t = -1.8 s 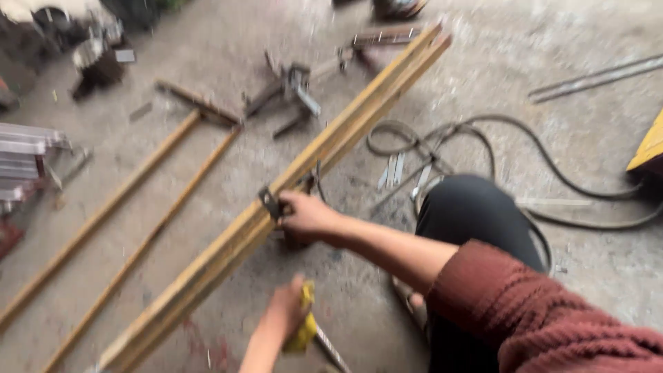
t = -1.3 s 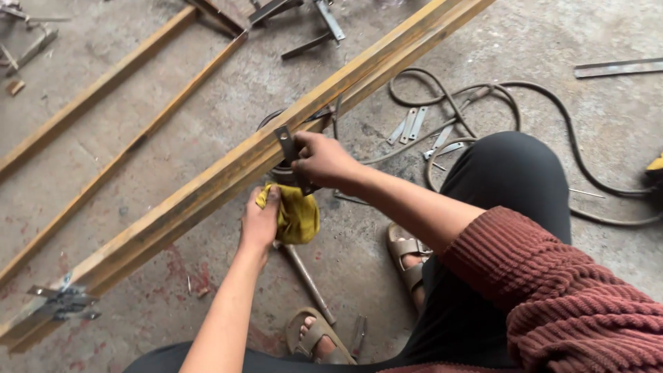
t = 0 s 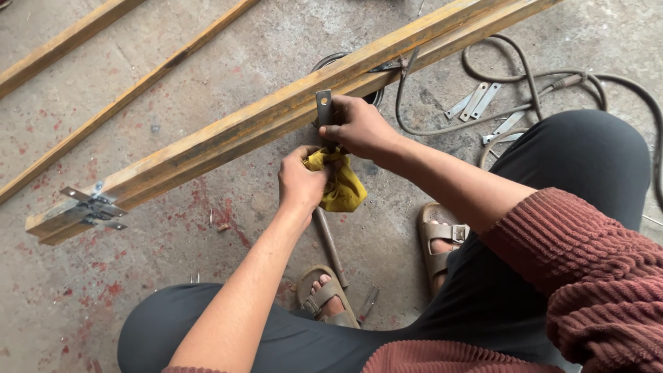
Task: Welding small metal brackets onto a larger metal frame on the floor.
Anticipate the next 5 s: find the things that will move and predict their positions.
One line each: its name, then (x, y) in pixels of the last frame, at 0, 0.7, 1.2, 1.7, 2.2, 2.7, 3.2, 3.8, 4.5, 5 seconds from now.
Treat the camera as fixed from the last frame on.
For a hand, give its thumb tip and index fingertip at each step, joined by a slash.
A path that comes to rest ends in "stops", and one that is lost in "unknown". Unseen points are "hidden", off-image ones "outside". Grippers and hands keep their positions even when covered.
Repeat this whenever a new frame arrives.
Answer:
yellow cloth: (338, 181) (337, 182) (336, 182) (336, 182) (336, 183) (336, 178) (310, 166) stops
flat metal bracket with hole: (324, 112) (316, 113) (316, 114) (314, 115) (314, 116) (303, 118) (252, 130) (247, 131) (244, 130) (252, 127)
left hand: (334, 162)/(328, 153) (334, 160)/(324, 154) (334, 161)/(324, 154) (334, 161)/(324, 154) (335, 161)/(323, 155) (320, 161)/(313, 153) (292, 143)/(286, 144) (285, 144)/(281, 146) (283, 145)/(279, 147) (290, 145)/(285, 149)
right hand: (322, 132)/(321, 115) (312, 137)/(314, 125) (312, 139)/(314, 125) (312, 141)/(315, 128) (314, 143)/(314, 129) (314, 142)/(312, 112) (307, 144)/(307, 107) (308, 143)/(307, 112) (315, 162)/(306, 143) (319, 151)/(335, 94)

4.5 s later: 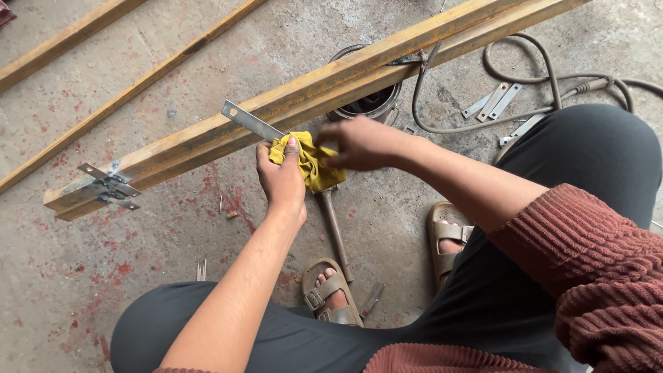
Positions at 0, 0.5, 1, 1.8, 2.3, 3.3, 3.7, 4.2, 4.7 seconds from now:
yellow cloth: (313, 162) (317, 163) (317, 165) (317, 165) (313, 167) (331, 171) (332, 171) (302, 169) (317, 190)
flat metal bracket with hole: (253, 122) (261, 120) (263, 119) (261, 121) (258, 123) (310, 108) (325, 99) (303, 135) (320, 139)
left hand: (291, 139)/(287, 141) (297, 140)/(293, 143) (299, 141)/(294, 143) (299, 142)/(293, 145) (296, 144)/(289, 147) (325, 153)/(316, 146) (323, 157)/(317, 146) (289, 135)/(306, 140) (319, 178)/(305, 169)
right hand: (322, 157)/(314, 138) (326, 146)/(345, 89) (323, 147)/(339, 95) (315, 144)/(322, 90) (305, 133)/(318, 75) (315, 131)/(312, 125) (321, 110)/(318, 113) (315, 151)/(307, 154) (322, 156)/(325, 163)

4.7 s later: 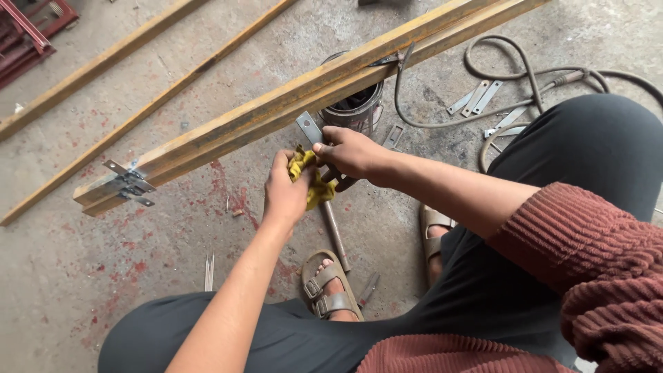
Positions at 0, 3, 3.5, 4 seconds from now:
yellow cloth: (311, 178) (219, 37) (219, 107) outside
left hand: (312, 167)/(300, 160) (208, 45)/(209, 28) (223, 125)/(216, 96) outside

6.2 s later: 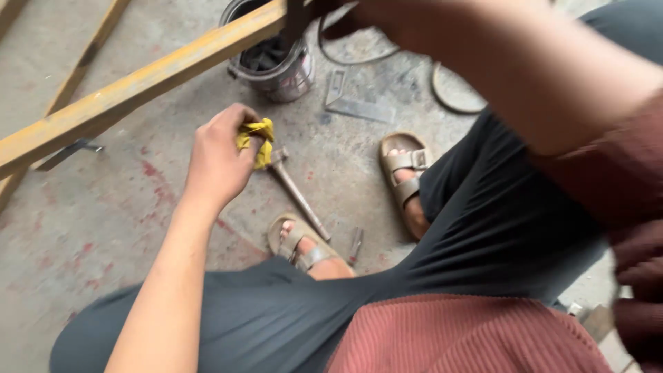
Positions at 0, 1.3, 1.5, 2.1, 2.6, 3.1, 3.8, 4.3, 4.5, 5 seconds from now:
yellow cloth: (257, 141) (225, 131) (246, 131) (233, 142) (222, 106) (238, 102) (258, 120) (268, 163) (270, 160) (252, 109)
flat metal bracket with hole: (295, 21) (174, 55) (155, 64) (137, 16) (190, 35) (191, 30) (242, 68) (247, 70) (253, 76) (254, 80)
black smartphone: hidden hidden (307, 17) (283, 58) (322, 135) (333, 211) (348, 306) stops
left hand: (259, 137)/(251, 119) (219, 107)/(220, 102) (205, 88)/(213, 89) (205, 96)/(205, 68) (217, 74)/(207, 64) (220, 71)/(226, 63) (251, 98)/(249, 87) (279, 150)/(266, 144) (272, 145)/(265, 142) (252, 104)/(244, 98)

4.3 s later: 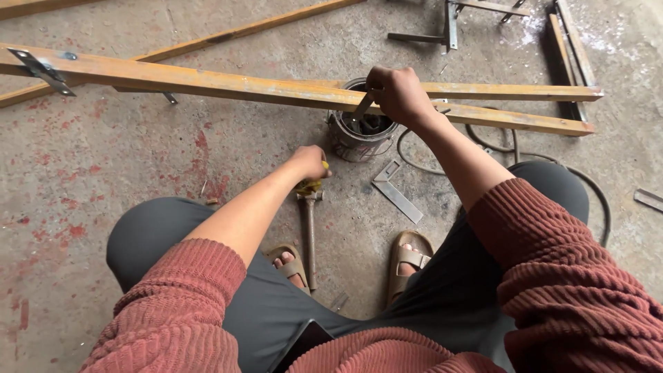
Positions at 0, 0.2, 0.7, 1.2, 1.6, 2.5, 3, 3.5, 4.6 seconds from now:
yellow cloth: (316, 178) (316, 177) (331, 133) (349, 131) (348, 131) (340, 131) (340, 128) (332, 128) (320, 110)
flat metal bracket with hole: (364, 105) (362, 111) (359, 114) (360, 113) (359, 111) (354, 105) (347, 100) (339, 102) (286, 83)
left hand: (331, 174)/(323, 164) (326, 168)/(321, 162) (335, 130)/(331, 122) (348, 130)/(345, 120) (350, 129)/(343, 122) (326, 121)/(319, 117) (337, 121)/(329, 111) (332, 120)/(326, 110) (313, 96)/(304, 85)
right hand: (368, 91)/(369, 84) (370, 95)/(368, 90) (370, 103)/(369, 97) (363, 102)/(363, 99) (369, 99)/(364, 90) (518, 342)/(519, 340) (566, 309)/(577, 313) (577, 350)/(594, 361) outside

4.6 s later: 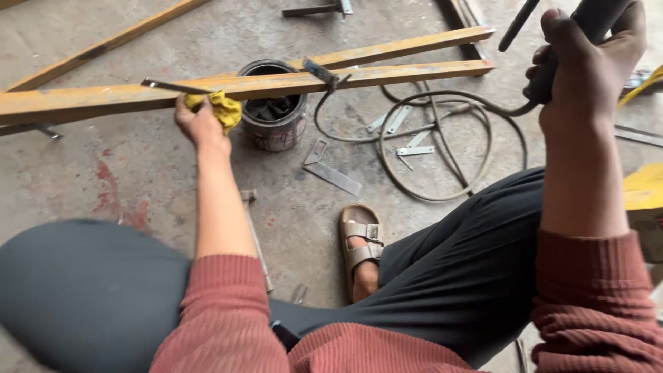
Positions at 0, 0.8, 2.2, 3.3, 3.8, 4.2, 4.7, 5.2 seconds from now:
yellow cloth: (221, 108) (234, 113) (243, 117) (250, 127) (270, 143) (277, 145) (279, 144) (273, 140)
flat metal bracket with hole: (171, 87) (194, 91) (216, 97) (224, 105) (265, 118) (274, 121) (274, 117) (255, 113)
black welding electrode holder: (575, 41) (529, 43) (479, 49) (460, 48) (466, 52) (484, 55) (473, 61) (456, 81)
left hand: (207, 95)/(193, 85) (219, 100)/(213, 95) (230, 108)/(219, 101) (239, 119)/(229, 112) (261, 137)/(255, 132) (262, 136)/(251, 124) (266, 133)/(259, 130) (250, 131)/(249, 121)
right hand: (577, 15)/(593, 4) (514, 24)/(513, 30) (460, 18)/(468, 17) (436, 16)/(444, 17) (443, 33)/(456, 28) (463, 45)/(479, 36) (450, 45)/(467, 28) (436, 47)/(437, 55)

